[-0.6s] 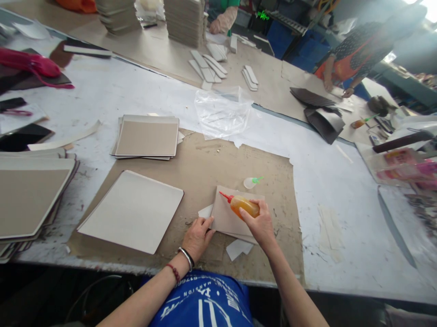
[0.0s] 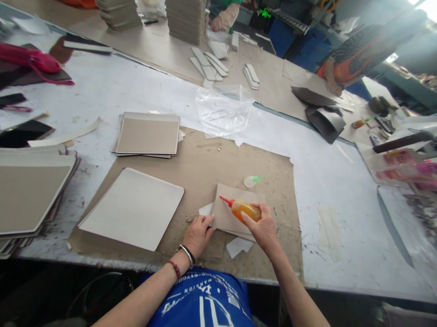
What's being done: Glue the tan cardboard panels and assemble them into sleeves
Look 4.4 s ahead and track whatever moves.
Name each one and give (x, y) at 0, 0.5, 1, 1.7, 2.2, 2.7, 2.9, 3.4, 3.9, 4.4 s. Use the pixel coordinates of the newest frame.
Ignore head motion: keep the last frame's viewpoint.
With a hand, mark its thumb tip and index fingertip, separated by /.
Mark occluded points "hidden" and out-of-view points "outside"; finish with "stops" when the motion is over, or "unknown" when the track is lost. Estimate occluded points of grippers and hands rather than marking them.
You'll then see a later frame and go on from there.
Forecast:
amber glue bottle with red nozzle: (244, 211) (243, 205) (244, 203) (243, 215) (244, 235) (253, 245) (263, 249) (257, 249) (271, 253) (286, 260)
right hand: (243, 213)/(250, 206) (242, 207)/(249, 202) (242, 206)/(249, 200) (244, 217)/(249, 212) (245, 239)/(250, 231) (253, 249)/(258, 241) (263, 252)/(269, 245) (259, 253)/(263, 245) (270, 256)/(276, 250) (286, 263)/(293, 258)

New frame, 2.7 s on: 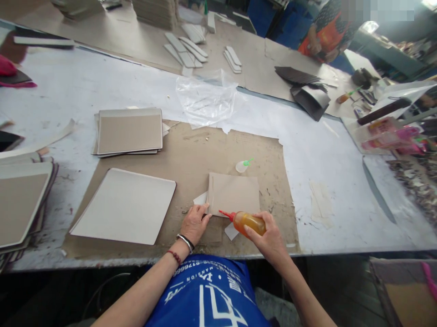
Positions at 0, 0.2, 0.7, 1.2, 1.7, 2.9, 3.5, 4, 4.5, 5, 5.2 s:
amber glue bottle with red nozzle: (248, 223) (258, 226) (252, 227) (266, 229) (280, 233) (286, 220) (282, 215) (286, 223) (286, 232) (276, 238) (257, 237)
left hand: (209, 215)/(209, 206) (208, 215)/(209, 205) (208, 215)/(208, 206) (208, 215)/(209, 206) (209, 215)/(208, 206) (210, 215)/(208, 206) (209, 214)/(208, 205) (209, 215)/(208, 205) (212, 193)/(209, 192) stops
right hand: (248, 227)/(252, 220) (257, 229)/(263, 222) (254, 231)/(258, 223) (264, 232)/(270, 225) (280, 235)/(286, 231) (286, 223)/(291, 217) (281, 219)/(287, 214) (284, 223)/(290, 219) (286, 235)/(291, 229) (275, 240)/(282, 235) (258, 239)/(264, 233)

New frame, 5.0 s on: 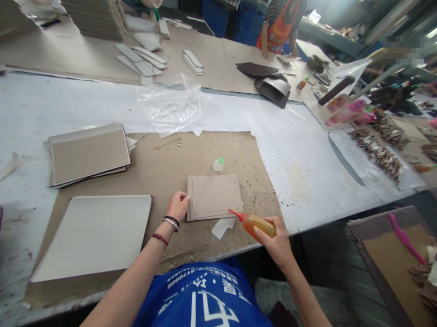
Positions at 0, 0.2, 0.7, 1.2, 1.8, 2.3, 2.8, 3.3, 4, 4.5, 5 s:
amber glue bottle with red nozzle: (257, 226) (238, 230) (242, 235) (259, 242) (261, 234) (282, 244) (305, 255) (305, 260) (218, 201) (207, 191) (207, 190)
tan cardboard panel: (214, 196) (214, 196) (212, 198) (210, 200) (205, 199) (226, 201) (247, 204) (267, 206) stops
left hand: (189, 197)/(188, 198) (191, 198)/(189, 197) (189, 201)/(186, 202) (190, 204)/(187, 205) (177, 204)/(180, 202) unknown
right hand: (256, 229)/(263, 222) (239, 232)/(245, 225) (241, 237)/(249, 230) (263, 241)/(265, 235) (269, 232)/(268, 229) unknown

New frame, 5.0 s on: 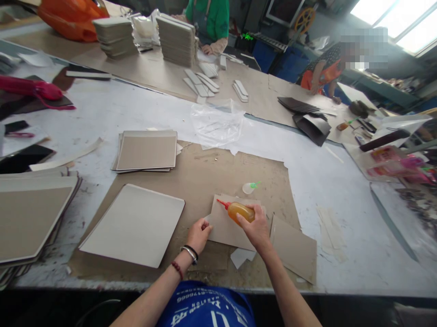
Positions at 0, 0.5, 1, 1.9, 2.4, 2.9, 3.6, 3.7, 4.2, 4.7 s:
amber glue bottle with red nozzle: (240, 213) (241, 225) (240, 222) (245, 255) (250, 257) (251, 256) (269, 268) (274, 270) (293, 278) (289, 234)
right hand: (239, 215)/(246, 209) (241, 227)/(246, 221) (241, 225)/(246, 219) (247, 259)/(251, 249) (251, 261)/(255, 252) (251, 260)/(255, 251) (271, 271)/(275, 263) (275, 272)/(279, 264) (294, 280)/(299, 273) (288, 236)/(295, 232)

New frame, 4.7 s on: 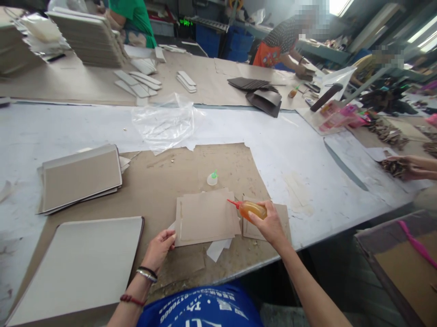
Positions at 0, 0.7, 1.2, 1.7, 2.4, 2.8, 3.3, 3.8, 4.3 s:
amber glue bottle with red nozzle: (251, 211) (257, 229) (259, 246) (244, 224) (299, 274) (311, 276) (249, 237) (211, 212) (208, 215)
tan cardboard panel: (205, 217) (205, 217) (204, 218) (199, 216) (244, 186) (263, 185) stops
left hand: (179, 235)/(177, 233) (179, 235)/(177, 233) (179, 236)/(178, 232) (177, 239)/(175, 232) (238, 195)/(233, 192) (249, 186)/(249, 186) (183, 226)/(175, 221) (181, 236)/(180, 239) (181, 237)/(180, 238)
right hand: (251, 213)/(257, 207) (258, 232)/(261, 225) (260, 248)/(264, 240) (247, 223)/(255, 222) (309, 274)/(302, 264) (322, 277)/(310, 267) (253, 236)/(255, 231) (209, 214)/(218, 205) (207, 216)/(215, 209)

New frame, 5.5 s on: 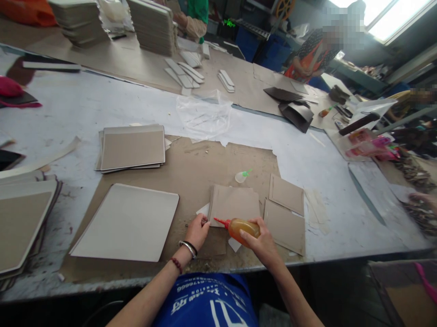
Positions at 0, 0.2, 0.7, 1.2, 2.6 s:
amber glue bottle with red nozzle: (242, 230) (242, 231) (249, 236) (273, 244) (286, 217)
right hand: (243, 232)/(247, 226) (242, 234)/(247, 227) (249, 238)/(253, 231) (274, 245)/(278, 240) (287, 219)/(290, 214)

